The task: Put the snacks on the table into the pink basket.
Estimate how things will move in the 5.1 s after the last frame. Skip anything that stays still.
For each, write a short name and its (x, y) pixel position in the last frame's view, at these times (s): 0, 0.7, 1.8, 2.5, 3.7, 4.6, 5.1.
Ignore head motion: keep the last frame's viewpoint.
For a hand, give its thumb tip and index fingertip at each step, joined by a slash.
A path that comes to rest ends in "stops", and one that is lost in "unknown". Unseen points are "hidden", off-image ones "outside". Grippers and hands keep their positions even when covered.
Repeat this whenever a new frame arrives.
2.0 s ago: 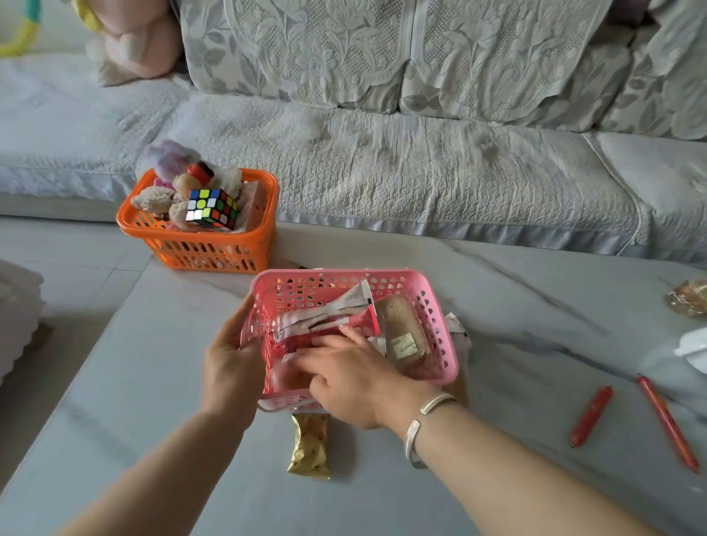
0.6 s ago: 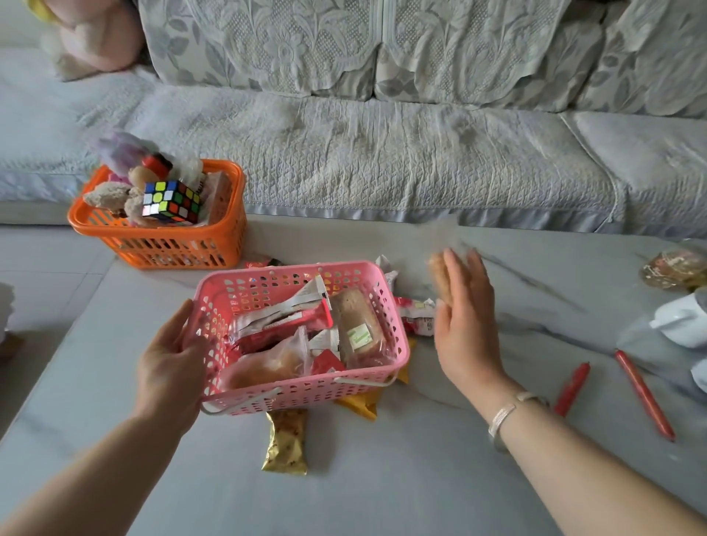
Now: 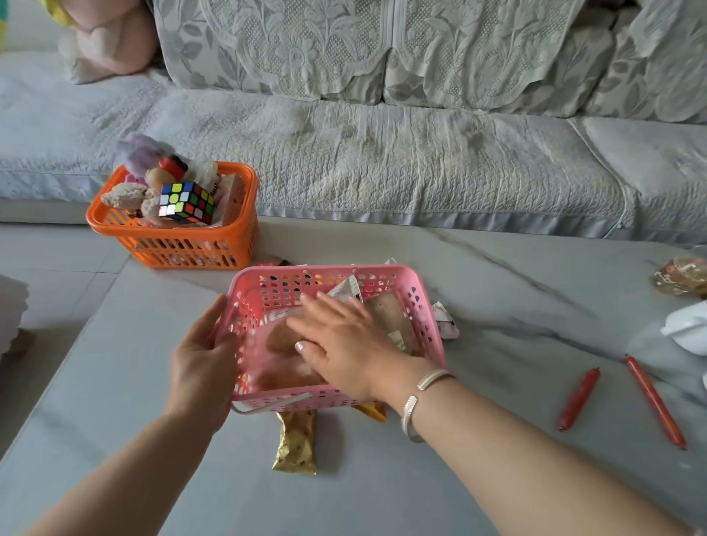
pink plastic basket: (331, 337) (429, 340) (510, 362) (496, 360) (429, 333) (264, 322) (257, 336)
bread roll in clear wrapper: (285, 377) (394, 369) (467, 391) (461, 389) (383, 366) (231, 354) (224, 371)
bread roll in clear wrapper: (283, 336) (401, 329) (466, 354) (467, 354) (382, 329) (229, 323) (221, 339)
red sausage stick: (579, 399) (579, 399) (467, 323) (488, 316) (378, 305) (239, 296) (231, 311)
red sausage stick: (656, 401) (656, 401) (656, 401) (655, 389) (400, 290) (236, 281) (230, 297)
left hand: (243, 329)/(227, 294) (349, 320)/(342, 287) (427, 328)/(427, 296) (427, 336)/(416, 303) (344, 306)/(333, 274) (177, 317)/(156, 288) (167, 335)/(144, 307)
right hand: (302, 337)/(287, 312) (552, 383)/(573, 359) (500, 334)/(464, 320) (636, 412)/(644, 366) (414, 305)/(390, 287) (388, 352)/(391, 320) (413, 358)/(409, 344)

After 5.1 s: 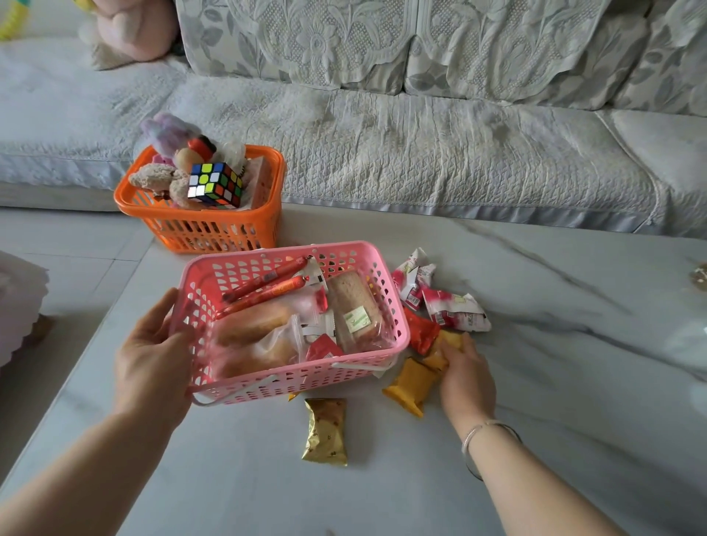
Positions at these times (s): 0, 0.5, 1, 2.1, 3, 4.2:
pink plastic basket: (291, 322) (313, 332) (330, 320) (325, 308) (317, 306) (304, 272)
bread roll in clear wrapper: (257, 356) (279, 367) (300, 355) (290, 340) (290, 337) (282, 312)
bread roll in clear wrapper: (254, 324) (275, 333) (296, 321) (286, 310) (282, 310) (269, 286)
red sausage stick: (263, 295) (283, 305) (303, 294) (294, 285) (288, 283) (268, 259)
red sausage stick: (265, 280) (290, 290) (309, 274) (303, 268) (284, 267) (273, 241)
yellow snack packet: (444, 347) (502, 306) (378, 280) (372, 277) (364, 266) (337, 232)
pink and white snack pouch: (455, 309) (455, 309) (455, 309) (478, 308) (338, 311) (336, 275)
left hand: (202, 317)/(178, 288) (225, 325)/(199, 297) (244, 314)/(222, 283) (249, 308)/(235, 279) (235, 298)/(225, 286) (227, 292)/(209, 281)
right hand: (447, 350)/(441, 336) (515, 334)/(507, 304) (394, 289)/(377, 259) (498, 334)/(483, 298) (347, 333)/(345, 285) (400, 288)/(394, 272)

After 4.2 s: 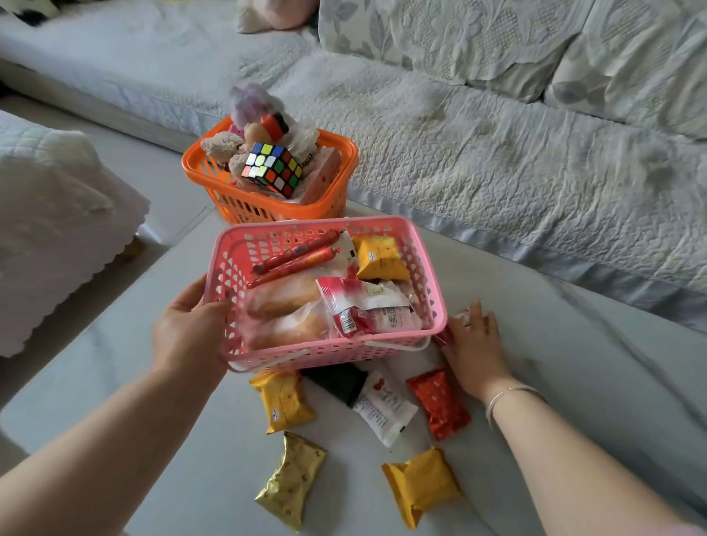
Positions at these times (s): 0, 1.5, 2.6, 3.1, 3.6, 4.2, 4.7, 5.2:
pink plastic basket: (327, 292) (269, 319) (326, 376) (247, 366) (225, 399) (208, 407) (186, 417) (98, 430)
bread roll in clear wrapper: (287, 329) (231, 364) (271, 431) (197, 418) (176, 449) (156, 458) (119, 467) (82, 476)
bread roll in clear wrapper: (284, 296) (226, 328) (275, 378) (196, 370) (175, 403) (158, 410) (119, 417) (82, 424)
red sausage stick: (293, 266) (238, 293) (278, 342) (198, 338) (180, 370) (163, 374) (136, 387) (47, 404)
red sausage stick: (295, 252) (241, 276) (282, 322) (201, 317) (182, 349) (163, 354) (130, 368) (43, 384)
yellow snack packet: (380, 257) (347, 265) hidden (343, 309) hidden hidden hidden hidden
pink and white snack pouch: (365, 306) (291, 344) (345, 447) (251, 422) (219, 468) (189, 482) (128, 481) (48, 501)
pink and white snack pouch: (455, 325) (339, 299) (408, 407) (328, 369) (308, 393) (292, 404) (262, 420) (178, 411)
red snack packet: (439, 402) (429, 391) (335, 337) (266, 310) (240, 348) (217, 351) (177, 366) (81, 373)
yellow snack packet: (422, 484) (422, 484) (422, 484) (422, 484) (416, 480) (447, 414) (7, 493) outside
left hand: (233, 291)/(223, 272) (174, 333)/(167, 299) (215, 373)/(208, 334) (134, 389)/(124, 337) (119, 412)/(103, 375) (87, 417)/(80, 374) (53, 447)/(51, 392) outside
right hand: (444, 339)/(445, 317) (430, 409)/(421, 368) (380, 334)/(343, 264) (394, 500)/(432, 417) (423, 495)/(418, 448) (452, 439)/(436, 397) (41, 504)/(33, 423) (295, 443)/(321, 381)

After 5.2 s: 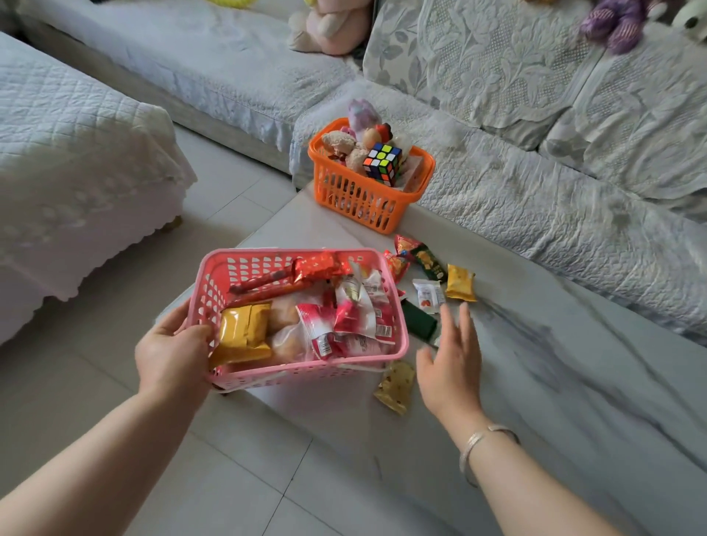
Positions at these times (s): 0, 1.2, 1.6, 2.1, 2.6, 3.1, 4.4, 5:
pink plastic basket: (298, 316) (295, 314) (337, 312) (345, 304) (342, 303) (344, 302) (349, 315) (288, 277)
bread roll in clear wrapper: (287, 346) (285, 346) (306, 340) (331, 332) (328, 332) (330, 330) (336, 350) (275, 304)
bread roll in clear wrapper: (287, 311) (284, 311) (305, 305) (328, 298) (329, 297) (327, 297) hidden (272, 272)
red sausage stick: (266, 294) (261, 290) (292, 284) (328, 276) (324, 277) (326, 276) hidden (271, 252)
red sausage stick: (265, 280) (262, 276) (291, 269) (324, 262) (321, 264) (320, 264) hidden hidden
pink and white snack pouch: (324, 332) (320, 332) (341, 328) (365, 324) (363, 322) (363, 320) (377, 358) (311, 292)
pink and white snack pouch: (358, 307) (354, 309) (394, 314) (402, 305) (398, 302) (397, 300) (432, 295) (344, 271)
red snack packet: (320, 266) (321, 266) (359, 266) (368, 258) (363, 258) (364, 258) hidden (308, 232)
yellow snack packet: (242, 335) (238, 331) (264, 333) (290, 319) (291, 316) (291, 315) (288, 334) (235, 293)
gold foil snack packet: (395, 386) (394, 254) (260, 289) (285, 279) (286, 279) (287, 281) (286, 295) (230, 260)
white snack sachet: (461, 343) (461, 343) (461, 343) (461, 343) (461, 343) (449, 341) (299, 260) (246, 235)
left hand: (218, 322)/(203, 290) (211, 309)/(200, 284) (249, 311)/(239, 282) (267, 296)/(255, 273) (268, 296)/(255, 273) (269, 293)/(258, 274) (263, 315)/(258, 284) (215, 287)/(206, 250)
right hand: (425, 340)/(444, 302) (382, 284)/(392, 223) (279, 305)/(260, 252) (465, 307)/(472, 270) (441, 361)/(442, 327) (462, 358)/(448, 334) (312, 257)/(303, 219) (412, 303)/(421, 278)

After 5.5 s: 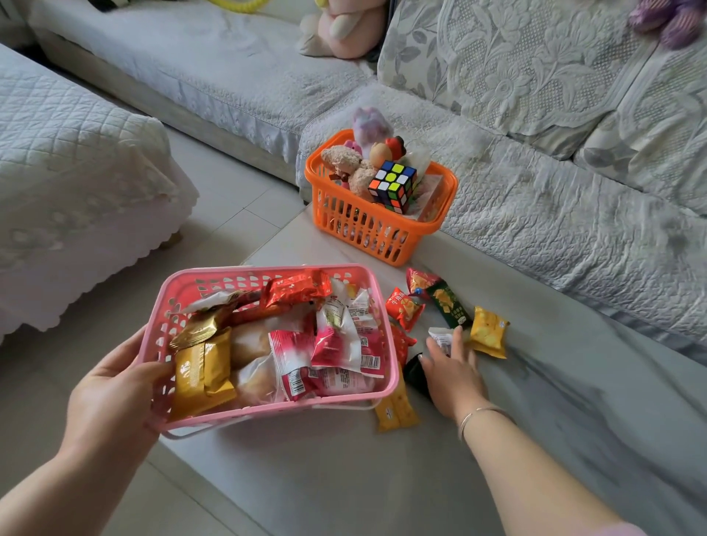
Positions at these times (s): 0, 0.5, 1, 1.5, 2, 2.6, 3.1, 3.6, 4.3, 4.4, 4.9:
pink plastic basket: (271, 346) (281, 355) (311, 376) (295, 392) (280, 377) (278, 376) (283, 379) (283, 381) (293, 359) stops
bread roll in clear wrapper: (255, 381) (266, 396) (294, 424) (272, 443) (258, 423) (255, 423) (256, 425) (262, 416) (268, 404) stops
bread roll in clear wrapper: (253, 339) (262, 351) (286, 375) (272, 393) (252, 378) (252, 378) (251, 380) (255, 378) (262, 375) stops
red sausage stick: (252, 314) (262, 324) (280, 341) hidden hidden hidden hidden hidden hidden hidden hidden
pink and white snack pouch: (298, 366) (312, 377) (344, 406) (323, 443) (304, 402) (302, 402) (303, 405) (307, 396) (313, 385) (312, 384) (318, 383)
pink and white snack pouch: (340, 337) (353, 347) (372, 354) (395, 362) (348, 368) (346, 368) (348, 365) (352, 365) (352, 345) stops
red snack packet: (296, 288) (308, 295) (310, 324) (301, 322) (294, 320) (288, 322) (288, 325) (292, 327) (297, 310) stops
yellow snack packet: (203, 375) (208, 392) (227, 415) (209, 442) (197, 428) (199, 428) (202, 428) (200, 427) (215, 401) stops
gold foil snack packet: (200, 328) (205, 338) (218, 357) hidden hidden hidden hidden hidden hidden hidden hidden
white snack sachet: (219, 301) (224, 312) (215, 337) hidden hidden hidden hidden hidden hidden hidden hidden
white sachet with red fruit print: (443, 339) (475, 323) (296, 295) (233, 366) (202, 364) (202, 363) (205, 364) (201, 359) (207, 342) stops
yellow snack packet: (395, 409) (395, 409) (395, 409) (395, 409) (395, 409) (414, 395) (444, 346) (185, 406) (260, 352) stops
dark green snack packet: (416, 376) (416, 376) (416, 376) (416, 376) (416, 376) (416, 376) (416, 376) (416, 376) (430, 384) (429, 384) (425, 306)
left hand: (176, 363)/(168, 319) (177, 373)/(166, 330) (196, 400)/(178, 337) (176, 416)/(156, 343) (166, 410)/(148, 345) (174, 397)/(157, 340) (147, 418)/(150, 321) (144, 406)/(144, 325) (167, 360)/(163, 316) (168, 357)/(165, 316) (155, 344)/(178, 358)
right hand: (430, 351)/(431, 334) (491, 358)/(474, 343) (330, 314)/(298, 275) (250, 352)/(246, 286) (437, 398)/(436, 352) (419, 417)/(403, 368) (450, 367)/(445, 317) (215, 399)/(214, 342) (432, 402)/(429, 362) (440, 401)/(433, 363) (427, 328)/(433, 286)

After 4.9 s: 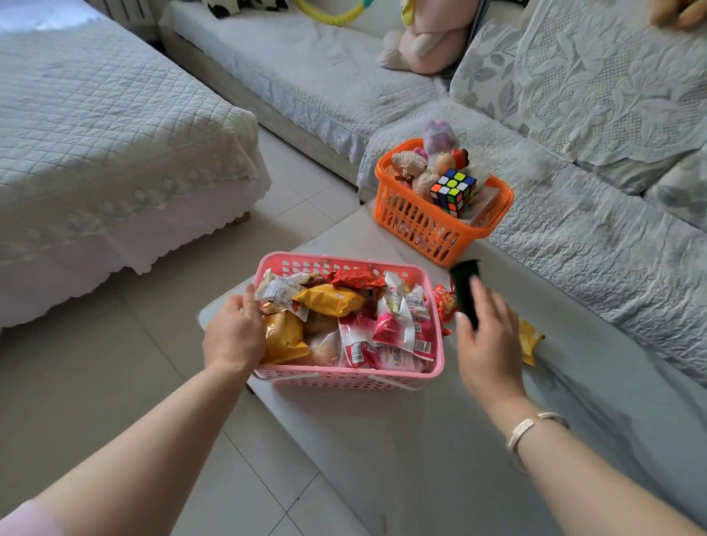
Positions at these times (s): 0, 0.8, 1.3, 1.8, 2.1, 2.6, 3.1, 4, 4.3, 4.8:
pink plastic basket: (347, 319) (346, 317) (313, 292) (322, 286) (325, 295) (346, 320) (356, 305) (368, 299) (363, 317) (353, 349)
pink and white snack pouch: (362, 343) (348, 325) (340, 314) (348, 312) (352, 316) (378, 351) (382, 333) (390, 326) (389, 344) (374, 396)
pink and white snack pouch: (398, 316) (406, 297) (366, 281) (374, 279) (376, 283) (396, 289) (416, 295) (428, 293) (425, 308) (428, 322)
red snack packet: (357, 279) (348, 279) (321, 250) (331, 247) (331, 254) (358, 277) (352, 263) (369, 258) (363, 273) (369, 285)
yellow snack packet: (283, 337) (280, 343) (250, 317) (260, 312) (263, 322) (287, 349) (289, 333) (306, 323) (298, 342) (271, 369)
white sachet with red fruit print: (281, 292) (281, 294) (249, 270) (261, 265) (261, 273) (286, 299) (290, 284) (312, 274) (301, 291) (284, 316)
yellow snack packet: (329, 300) (304, 291) (285, 263) (297, 258) (302, 269) (331, 297) (335, 279) (370, 271) (359, 291) (348, 299)
dark green snack packet: (466, 291) (307, 332) (287, 305) (297, 300) (300, 307) (328, 339) (321, 324) (336, 313) (330, 333) (313, 371)
red snack packet: (434, 332) (434, 332) (434, 332) (425, 349) (449, 349) (395, 290) (380, 290) (391, 285) (389, 301) (401, 312)
yellow snack packet: (529, 340) (529, 340) (529, 340) (529, 340) (529, 340) (529, 340) (529, 340) (523, 336) (538, 304) (286, 285)
left hand: (248, 282)/(257, 300) (254, 282)/(268, 305) (223, 258)/(239, 287) (234, 254)/(250, 282) (232, 263)/(251, 287) (255, 285)/(273, 311) (264, 272)/(278, 297) (293, 261)/(304, 287) (281, 278)/(290, 301) (262, 295)/(276, 321)
right hand: (464, 312)/(475, 278) (334, 326)/(337, 280) (415, 338)/(433, 302) (413, 350)/(420, 325) (451, 364)/(441, 329) (374, 307)/(378, 261) (468, 290)/(488, 262) (515, 357)/(516, 331) (517, 331)/(526, 297) (310, 295)/(280, 247)

